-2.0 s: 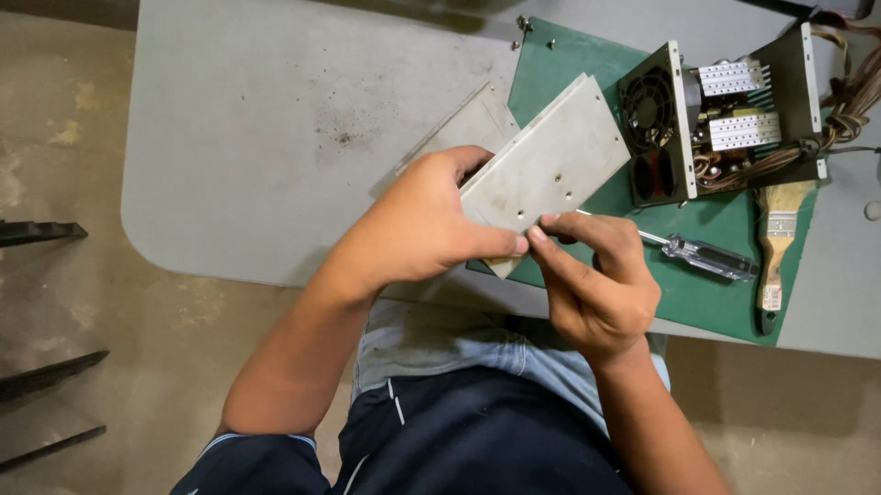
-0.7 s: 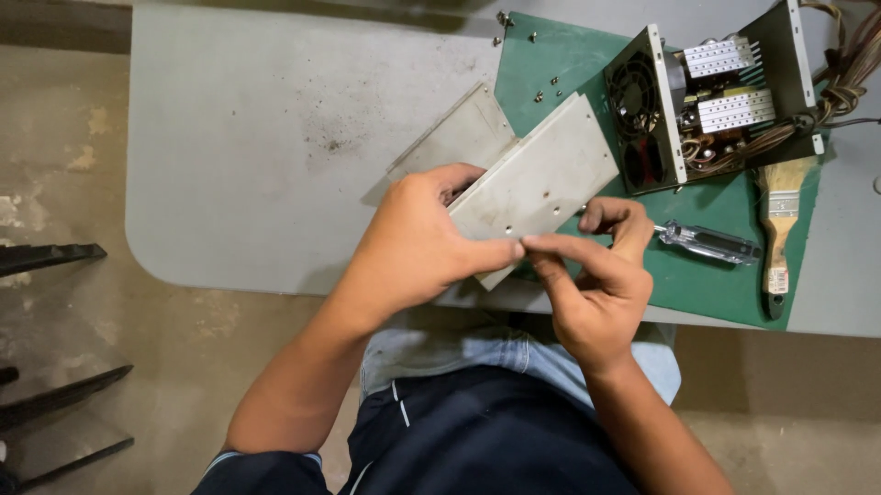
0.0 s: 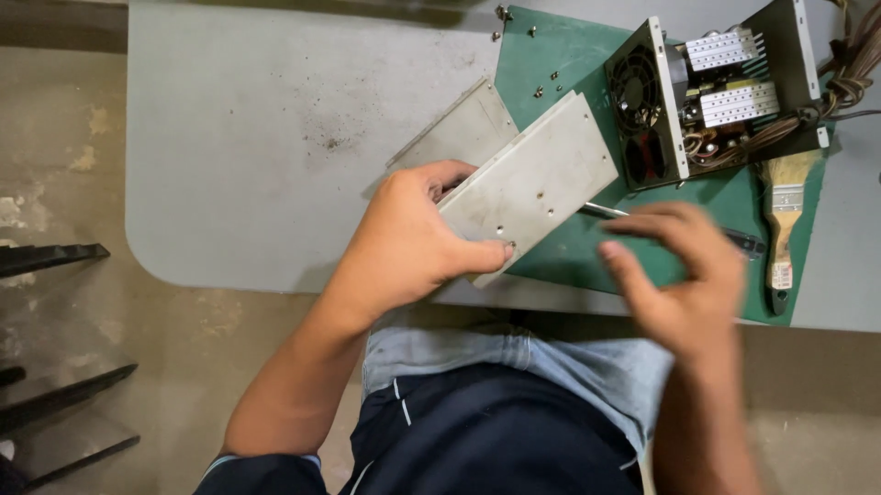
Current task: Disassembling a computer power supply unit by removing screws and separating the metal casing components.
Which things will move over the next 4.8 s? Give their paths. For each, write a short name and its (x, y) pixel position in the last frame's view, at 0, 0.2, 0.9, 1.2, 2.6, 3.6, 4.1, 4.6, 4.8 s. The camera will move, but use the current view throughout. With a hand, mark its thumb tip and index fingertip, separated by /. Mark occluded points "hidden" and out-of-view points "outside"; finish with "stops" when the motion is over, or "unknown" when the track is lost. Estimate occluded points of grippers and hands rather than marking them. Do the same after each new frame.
grey metal casing cover with small transformer: (512, 172) (513, 176) (488, 144) (461, 127) (479, 126) (489, 118) (483, 121) (470, 114) (450, 109)
screwdriver with clear dark handle: (619, 216) (670, 230) (615, 380) (615, 389) (614, 353) (626, 365) (610, 359) (600, 357) (589, 344)
left hand: (504, 254)/(498, 212) (504, 257)/(502, 209) (500, 249)/(460, 189) (499, 222)/(455, 188) (511, 238)/(458, 184) (509, 241)/(459, 191) (509, 239)/(466, 189) (496, 228)/(448, 183) (488, 224)/(433, 180)
right hand: (605, 248)/(615, 231) (648, 258)/(672, 211) (608, 440)/(624, 383) (619, 448)/(628, 390) (630, 400)/(632, 367) (622, 416)/(675, 357) (615, 428)/(626, 369) (639, 405)/(593, 384) (585, 375)/(618, 360)

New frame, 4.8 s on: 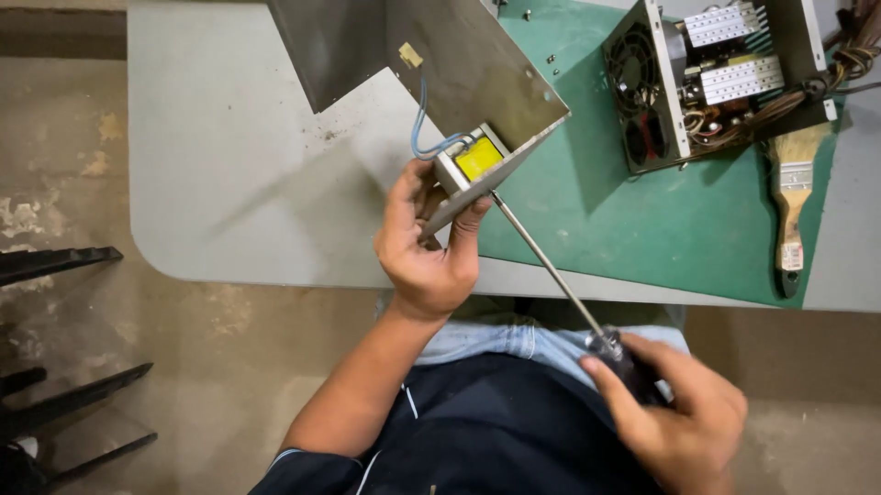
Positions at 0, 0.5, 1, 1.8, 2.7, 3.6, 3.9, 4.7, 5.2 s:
grey metal casing cover with small transformer: (440, 85) (451, 88) (447, 93) (491, 146) (458, 91) (457, 94) (457, 114) (412, 92) (412, 89)
screwdriver with clear dark handle: (592, 325) (590, 329) (585, 314) (587, 335) (588, 358) (569, 362) (588, 335) (569, 354) (560, 352)
left hand: (483, 203)/(426, 159) (483, 204)/(441, 163) (452, 214)/(434, 162) (486, 281)/(461, 205) (484, 226)/(440, 184) (486, 226)/(438, 186) (450, 250)/(439, 192) (454, 220)/(406, 180) (458, 214)/(408, 175)
right hand: (588, 356)/(622, 340) (584, 365)/(619, 346) (579, 338)/(607, 325) (588, 336)/(581, 324) (620, 374)/(557, 371) (556, 424)/(578, 393) (590, 365)/(595, 332) (602, 365)/(536, 364) (590, 361)/(557, 385)

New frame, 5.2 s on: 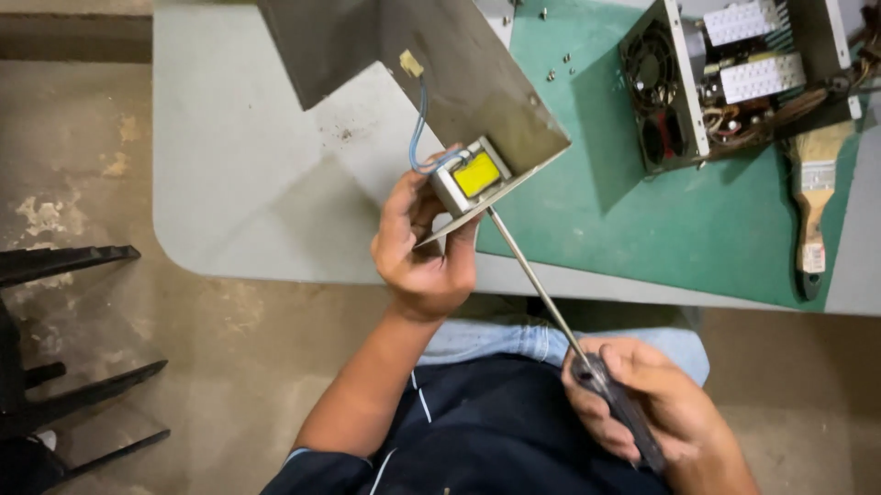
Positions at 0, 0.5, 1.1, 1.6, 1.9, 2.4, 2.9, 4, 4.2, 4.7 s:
grey metal casing cover with small transformer: (434, 85) (444, 97) (400, 119) (398, 128) (412, 123) (427, 124) (452, 113) (476, 89) (449, 85) (457, 90)
screwdriver with clear dark handle: (577, 349) (608, 350) (600, 340) (593, 308) (590, 303) (596, 307) (610, 307) (612, 353) (603, 328) (576, 329)
left hand: (477, 209)/(429, 170) (490, 229)/(440, 184) (471, 184)/(415, 162) (470, 190)/(403, 163) (471, 195)/(410, 164) (479, 200)/(423, 164) (490, 200)/(423, 158) (497, 201)/(434, 142) (488, 201)/(420, 147) (482, 207)/(432, 156)
right hand: (607, 358)/(573, 382) (601, 424)/(593, 364) (622, 374)/(631, 319) (606, 369)/(633, 327) (607, 365)/(629, 324) (620, 376)/(637, 328) (636, 362)/(655, 326) (667, 366)/(601, 392) (596, 376)/(643, 360) (578, 379)/(595, 309)

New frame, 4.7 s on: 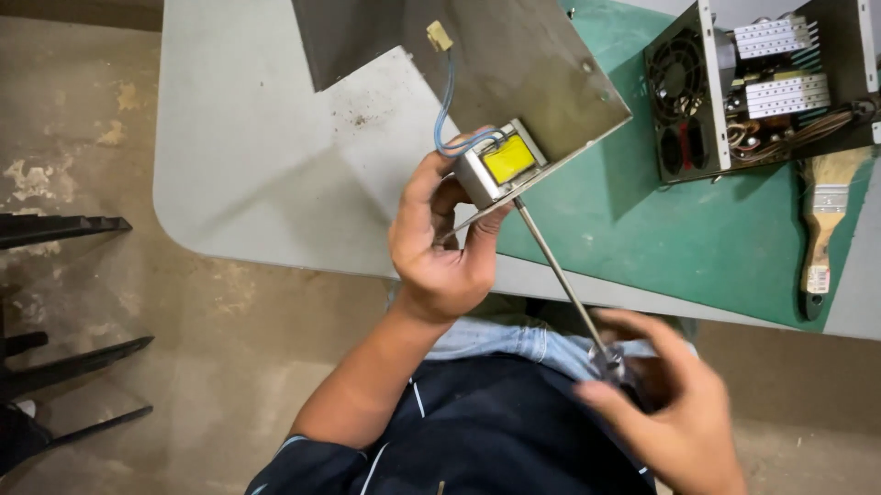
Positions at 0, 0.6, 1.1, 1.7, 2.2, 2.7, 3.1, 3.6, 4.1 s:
grey metal casing cover with small transformer: (489, 83) (467, 80) (466, 83) (465, 88) (361, 123) (352, 130) (372, 124) (408, 125) (413, 124)
screwdriver with clear dark handle: (596, 338) (568, 345) (575, 355) (593, 314) (607, 174) (536, 166) stops
left hand: (503, 206)/(456, 150) (491, 203)/(440, 152) (493, 214)/(446, 157) (496, 214)/(449, 159) (407, 196)/(374, 174) (409, 212)/(355, 184) (423, 205)/(380, 166) (416, 219)/(406, 177) (441, 207)/(416, 173)
right hand: (580, 385)/(601, 316) (583, 425)/(578, 373) (604, 349)/(571, 403) (599, 366)/(584, 341) (624, 211)/(619, 188) (585, 134)/(590, 113) (591, 77)/(589, 69) (592, 77)/(595, 71) (603, 77)/(604, 74)

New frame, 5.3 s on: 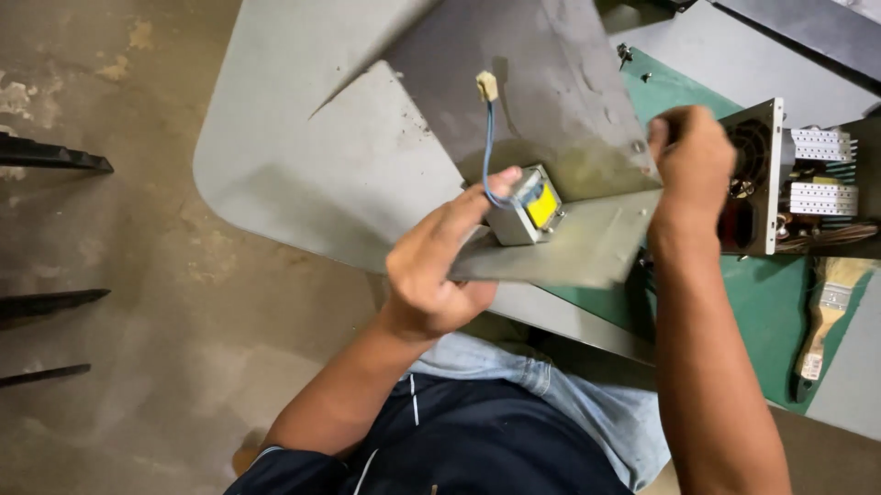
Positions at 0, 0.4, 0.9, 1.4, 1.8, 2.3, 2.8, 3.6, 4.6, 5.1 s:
grey metal casing cover with small transformer: (530, 131) (543, 171) (620, 183) (643, 190) (655, 187) (626, 183) (542, 149) (532, 143) (558, 142) (565, 145)
screwdriver with clear dark handle: (644, 261) (644, 261) (644, 261) (644, 261) (644, 261) (644, 261) (672, 286) (688, 378) (703, 375) (708, 384)
small metal screw: hidden hidden hidden (621, 304) (614, 302) hidden hidden (545, 216) (558, 226) (569, 229)
left hand: (480, 240)/(497, 187) (543, 250)/(525, 204) (610, 320)/(585, 221) (625, 323)/(601, 226) (610, 313)/(587, 228) (597, 295)/(568, 220) (557, 225)/(531, 184) (540, 222)/(519, 175) (550, 233)/(525, 169) (556, 236)/(538, 182)
right hand: (663, 128)/(663, 124) (694, 260)/(687, 271) (629, 294)/(638, 295) (621, 309)/(667, 291) (616, 304)/(657, 308) (649, 293)/(672, 279) (664, 323)/(675, 304) (667, 423)/(696, 383) (687, 415)/(716, 388) (693, 428)/(722, 392)

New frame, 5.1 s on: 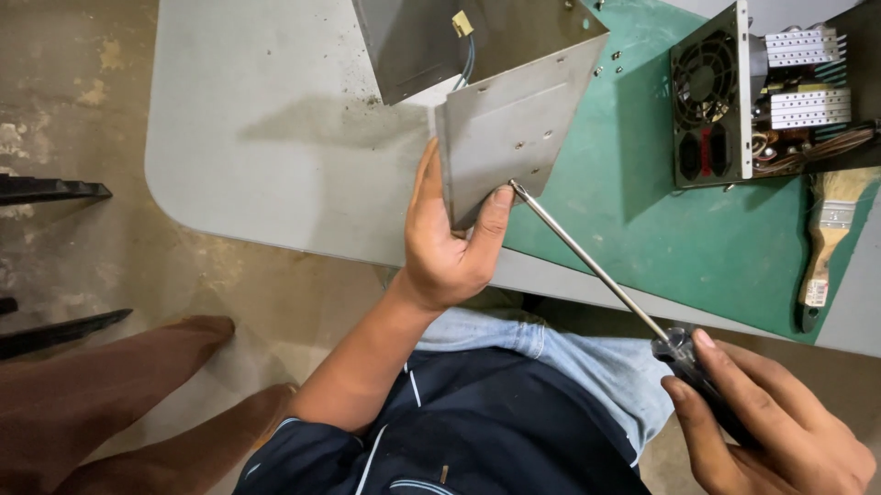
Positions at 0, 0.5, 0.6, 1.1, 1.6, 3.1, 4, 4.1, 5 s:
grey metal casing cover with small transformer: (493, 89) (511, 96) (513, 95) (514, 84) (498, 84) (491, 93) (524, 113) (526, 115) (508, 104)
screwdriver with clear dark handle: (652, 326) (660, 329) (661, 330) (610, 328) (602, 331) (582, 355) (580, 376) (571, 366) (561, 345)
left hand: (500, 191)/(472, 135) (511, 195)/(470, 130) (514, 195)/(473, 131) (507, 196)/(488, 141) (503, 191)/(481, 146) (489, 212)/(472, 162) (471, 223)/(482, 180) (484, 238)/(485, 187) (491, 228)/(486, 187)
right hand: (674, 373)/(699, 333) (684, 388)/(706, 337) (681, 376)/(708, 340) (615, 379)/(617, 355) (621, 376)/(622, 348) (644, 372)/(573, 357) (606, 392)/(566, 412) (599, 372)/(549, 384) (562, 395)/(601, 378)

